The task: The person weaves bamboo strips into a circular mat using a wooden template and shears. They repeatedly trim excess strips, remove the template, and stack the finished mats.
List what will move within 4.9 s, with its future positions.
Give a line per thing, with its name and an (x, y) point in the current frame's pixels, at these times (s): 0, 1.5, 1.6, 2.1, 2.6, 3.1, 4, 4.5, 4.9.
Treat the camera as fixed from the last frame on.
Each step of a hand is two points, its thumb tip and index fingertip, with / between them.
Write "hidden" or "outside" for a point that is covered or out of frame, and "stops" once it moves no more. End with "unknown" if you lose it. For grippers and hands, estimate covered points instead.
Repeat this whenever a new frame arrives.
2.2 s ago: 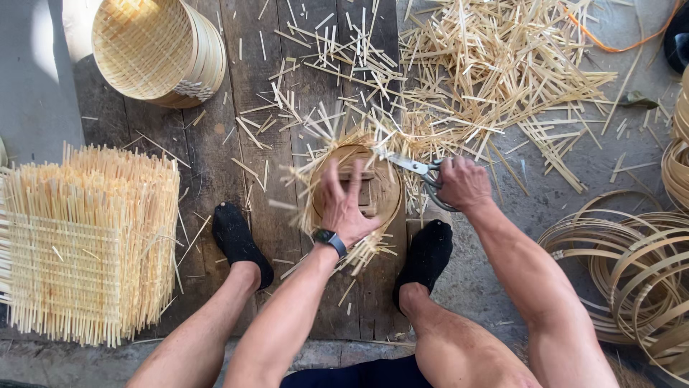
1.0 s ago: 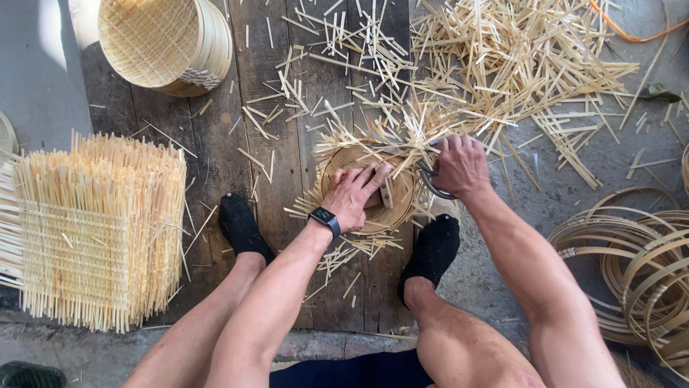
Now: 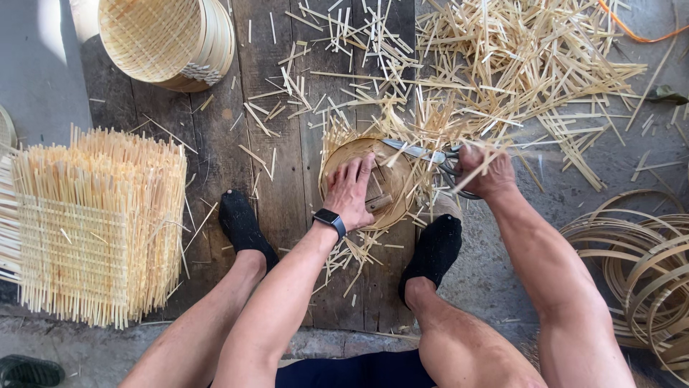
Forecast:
metal shears: (436, 157) (428, 150) (426, 153) (425, 156) (521, 211) (532, 113) (495, 131) stops
round wooden template: (368, 183) (370, 183) (371, 184) (369, 186) (375, 190) (376, 193) (374, 198) (378, 203) (379, 186)
round woven bamboo mat: (368, 184) (370, 184) (371, 185) (369, 187) (375, 191) (377, 191) (374, 197) (378, 203) (379, 187)
pile of bamboo offcuts: (512, 58) (512, 58) (512, 58) (512, 58) (512, 58) (633, 33) (607, 36) stops
left hand: (370, 223)/(368, 153) (403, 200)/(376, 152) (400, 203)/(379, 155) (387, 220)/(395, 172) (397, 216)/(394, 159) (374, 147)/(367, 128) (362, 138)/(360, 136) (342, 186)/(334, 185) (350, 215)/(357, 214)
right hand: (462, 161)/(471, 162) (438, 165)/(457, 144) (443, 169)/(452, 146) (434, 173)/(452, 151) (502, 226)/(515, 225) (513, 133)/(543, 147) (461, 158)/(454, 163) (421, 205)/(423, 207) (412, 209)/(409, 211)

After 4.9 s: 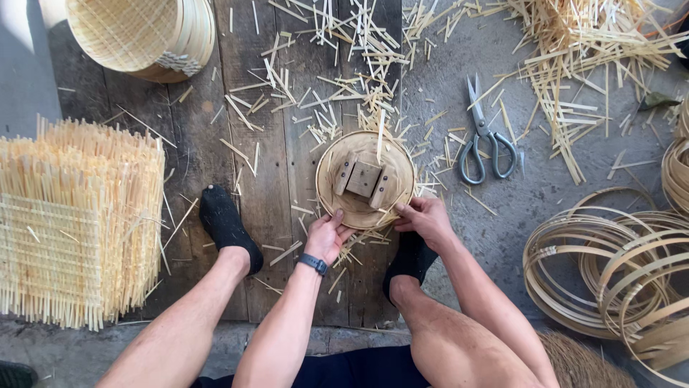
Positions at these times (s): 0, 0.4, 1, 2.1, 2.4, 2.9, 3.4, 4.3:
round wooden template: (365, 180) (361, 179) (411, 183) (490, 175) (487, 171) (415, 158) (356, 148) (349, 141)
round woven bamboo mat: (365, 181) (351, 168) (340, 168) outside outside stops
woven bamboo mat with loose ends: (43, 239) (43, 239) (43, 239) (43, 239) (43, 239) (43, 239) (43, 239) (25, 233)
left hand: (336, 210)/(344, 209) (328, 197)/(325, 199) (293, 154)/(306, 170) (146, 52)/(150, 32) (147, 49)/(151, 31) (344, 139)/(341, 127) (127, 174)/(70, 153) (89, 265)/(57, 250)
right hand: (398, 203)/(395, 206) (403, 189)/(413, 176) (445, 186)/(423, 167) (477, 175)/(522, 158) (476, 175)/(522, 157) (476, 147)/(450, 129) (403, 160)/(398, 166) (401, 168)/(394, 174)

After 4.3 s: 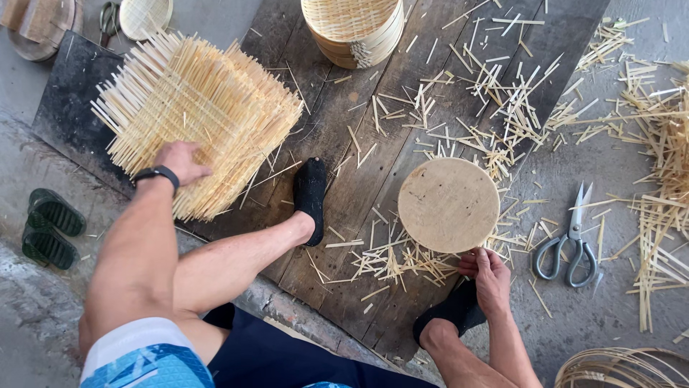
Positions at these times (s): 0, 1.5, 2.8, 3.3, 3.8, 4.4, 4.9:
woven bamboo mat with loose ends: (181, 124) (183, 97) (453, 214) (452, 200) (454, 194) (472, 222) (472, 222)
thin bamboo hoop: hidden hidden hidden outside outside outside (499, 238)
left hand: (211, 172)/(198, 148) (216, 117)/(215, 114) (404, 198)/(387, 174) (412, 185)/(413, 171) (414, 180)/(396, 146) (535, 235)/(560, 245) (448, 153)/(442, 174)
right hand: (481, 250)/(470, 251) (468, 249)/(465, 251) (494, 245)/(498, 237) (606, 301)/(637, 304) outside (622, 356)/(618, 335) (603, 230)/(596, 274)

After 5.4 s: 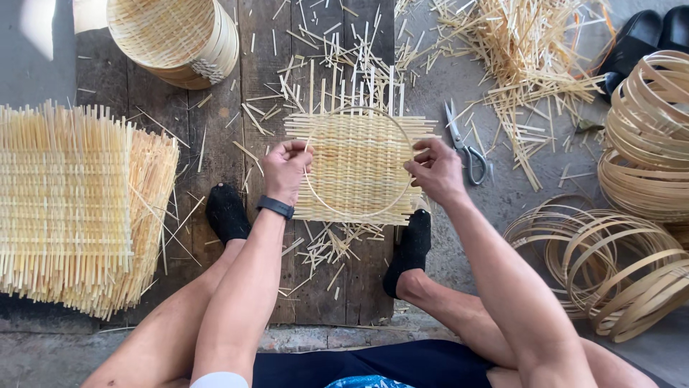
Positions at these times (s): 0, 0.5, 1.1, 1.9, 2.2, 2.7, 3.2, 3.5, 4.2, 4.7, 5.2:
metal shears: (461, 145) (461, 145) (461, 145) (461, 145) (461, 145) (461, 145) (461, 145) (461, 145) (461, 145) (461, 145) (445, 171)
round wooden template: hidden hidden hidden hidden hidden hidden hidden hidden hidden (355, 183) (338, 188)
woven bamboo mat with loose ends: (355, 164) (355, 164) (355, 164) (355, 164) (354, 153) (360, 147) (355, 170) (355, 171) (355, 172) (367, 189) (343, 187)
thin bamboo hoop: (358, 163) (351, 171) (352, 167) (353, 171) (356, 163) (357, 163) (354, 180) (354, 181) (352, 178) (358, 189) hidden
left hand: (310, 153)/(306, 142) (306, 164)/(303, 162) (309, 163)/(302, 158) (324, 149)/(317, 134) (346, 127)/(348, 119) (347, 124)/(348, 119) (349, 133)/(345, 142) (351, 133)/(347, 143) (341, 128)/(334, 121) (356, 224)/(366, 218) (364, 197)/(306, 179)
right hand: (408, 164)/(414, 151) (396, 167)/(401, 164) (395, 163)/(401, 160) (340, 201)/(349, 159) (329, 208)/(325, 176) (331, 209)/(326, 178) (366, 134)/(368, 142) (379, 139)/(380, 152) (451, 129)/(453, 135) (452, 188)/(462, 181) (435, 204)/(436, 201)

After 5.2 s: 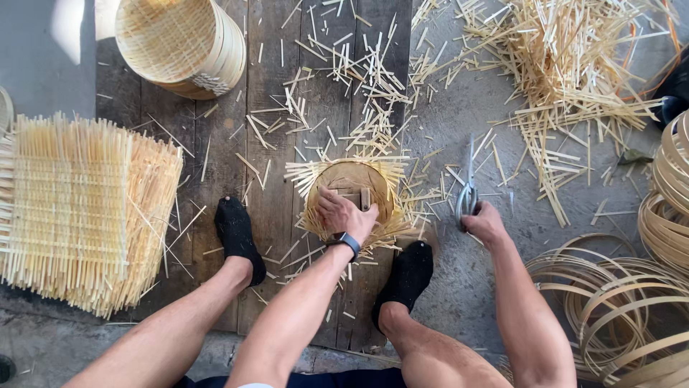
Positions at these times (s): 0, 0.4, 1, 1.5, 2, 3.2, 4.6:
metal shears: (469, 189) (446, 207) (424, 199) (426, 196) (434, 190) (411, 181) (425, 195)
round wooden template: (352, 195) (354, 200) (361, 205) (360, 211) (357, 208) (363, 207) (354, 206)
woven bamboo mat with loose ends: (351, 200) (356, 201) (361, 207) (359, 212) (354, 210) (361, 206) (355, 206)
left hand: (379, 207)/(321, 183) (374, 219)/(351, 168) (375, 225)/(361, 173) (358, 238)/(376, 187) (376, 234)/(352, 176) (375, 231)/(352, 177) (360, 226)/(357, 173)
right hand: (459, 218)/(461, 214) (434, 226)/(456, 225) (436, 212)/(449, 206) (446, 209)/(451, 198) (446, 204)/(459, 198) (427, 201)/(443, 180) (446, 194)/(448, 189)

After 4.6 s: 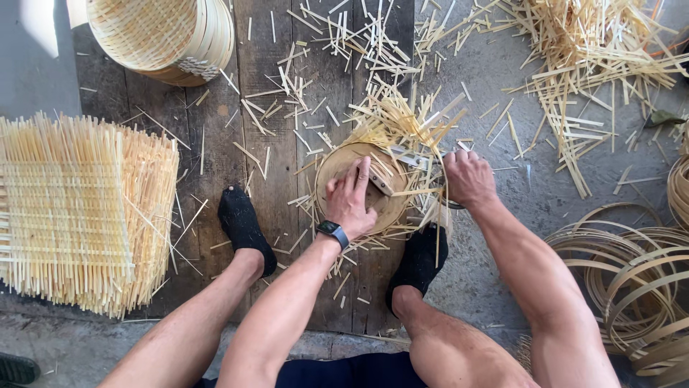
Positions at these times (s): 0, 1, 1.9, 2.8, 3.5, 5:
metal shears: (435, 172) (438, 170) (505, 130) (514, 151) stops
round wooden template: (361, 189) (364, 192) (366, 196) (376, 208) (376, 204) (451, 185)
woven bamboo mat with loose ends: (362, 189) (364, 193) (366, 197) (377, 206) (377, 204) (342, 179)
thin bamboo hoop: (362, 189) (364, 193) (366, 197) (377, 206) (377, 204) (342, 179)
left hand: (368, 208)/(363, 153) (393, 217)/(382, 176) (386, 218)/(395, 184) (379, 153)/(373, 147) (336, 189)/(326, 185) (300, 149)/(301, 176)
right hand: (457, 169)/(460, 164) (454, 177)/(465, 165) (487, 150)/(502, 161) (416, 205)/(432, 183) (414, 217)/(414, 215) (478, 199)/(461, 174)

